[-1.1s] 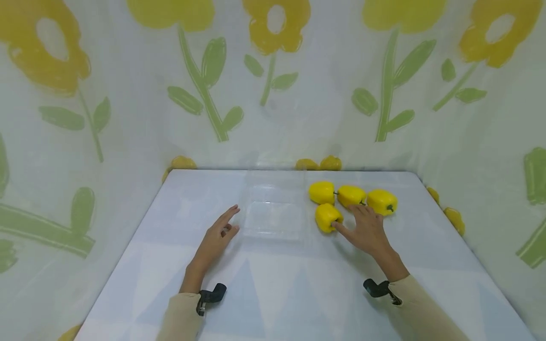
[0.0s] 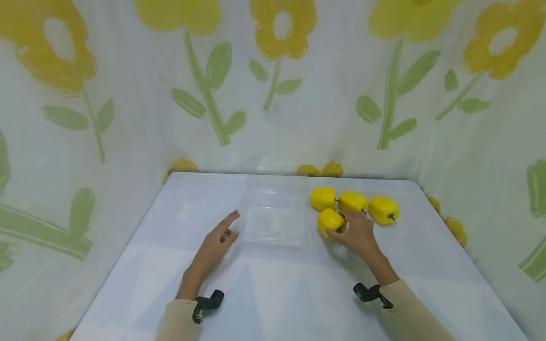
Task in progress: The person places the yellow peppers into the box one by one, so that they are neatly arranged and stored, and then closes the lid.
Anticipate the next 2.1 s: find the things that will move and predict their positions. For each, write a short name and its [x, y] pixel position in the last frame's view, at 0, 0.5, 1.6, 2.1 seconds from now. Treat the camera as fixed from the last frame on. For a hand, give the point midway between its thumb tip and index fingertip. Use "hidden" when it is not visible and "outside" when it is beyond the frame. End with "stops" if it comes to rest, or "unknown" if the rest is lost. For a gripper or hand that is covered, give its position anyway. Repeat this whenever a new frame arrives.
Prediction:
yellow bell pepper: [330, 224] [332, 212] [307, 202] [295, 201]
right hand: [332, 221] [334, 213] [307, 205] [295, 202]

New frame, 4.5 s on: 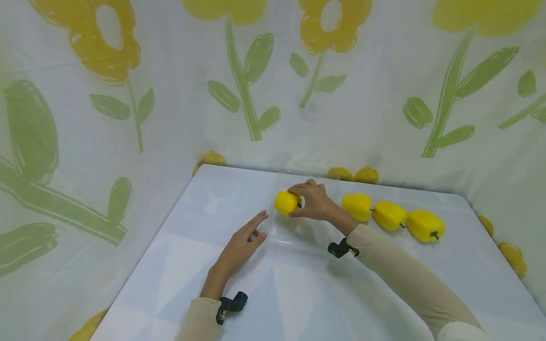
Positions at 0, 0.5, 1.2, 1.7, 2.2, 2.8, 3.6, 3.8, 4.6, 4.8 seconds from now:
right hand: [286, 204] [284, 206] [284, 208] [294, 202] [321, 204] [349, 208] [386, 213] [393, 212] [423, 216] [425, 217]

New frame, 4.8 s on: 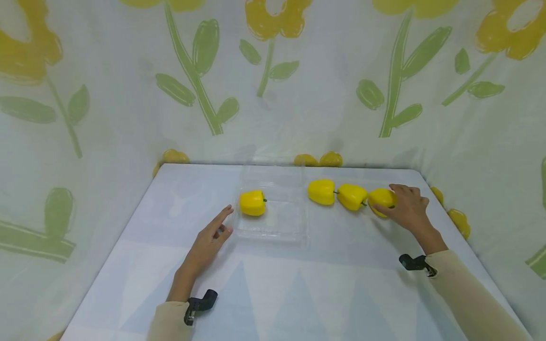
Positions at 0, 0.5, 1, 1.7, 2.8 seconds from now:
yellow bell pepper: [383, 202] [383, 202] [385, 201] [381, 192] [355, 185]
right hand: [382, 196] [386, 199] [388, 198] [384, 189] [357, 184]

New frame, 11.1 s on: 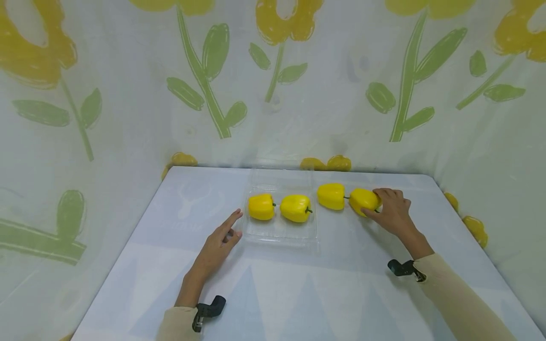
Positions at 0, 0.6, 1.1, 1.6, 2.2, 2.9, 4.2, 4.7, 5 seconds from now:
yellow bell pepper: [364, 202] [367, 202] [364, 201] [356, 198] [347, 195] [333, 198] [304, 206] [292, 210] [286, 212]
right hand: [368, 201] [371, 201] [369, 199] [362, 197] [352, 196] [339, 197] [309, 204] [296, 207] [291, 208]

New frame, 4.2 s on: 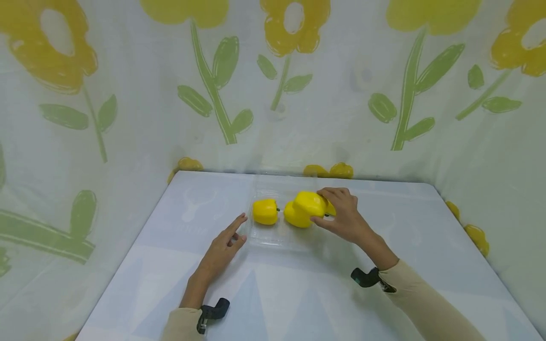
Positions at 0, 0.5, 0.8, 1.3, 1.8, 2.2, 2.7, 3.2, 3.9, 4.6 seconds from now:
yellow bell pepper: [311, 205] [299, 209] [293, 210] [285, 213] [278, 215] [271, 219] [268, 222] [265, 225] stops
right hand: [312, 208] [300, 211] [295, 211] [287, 214] [279, 217] [272, 219] [270, 223] [267, 226] stops

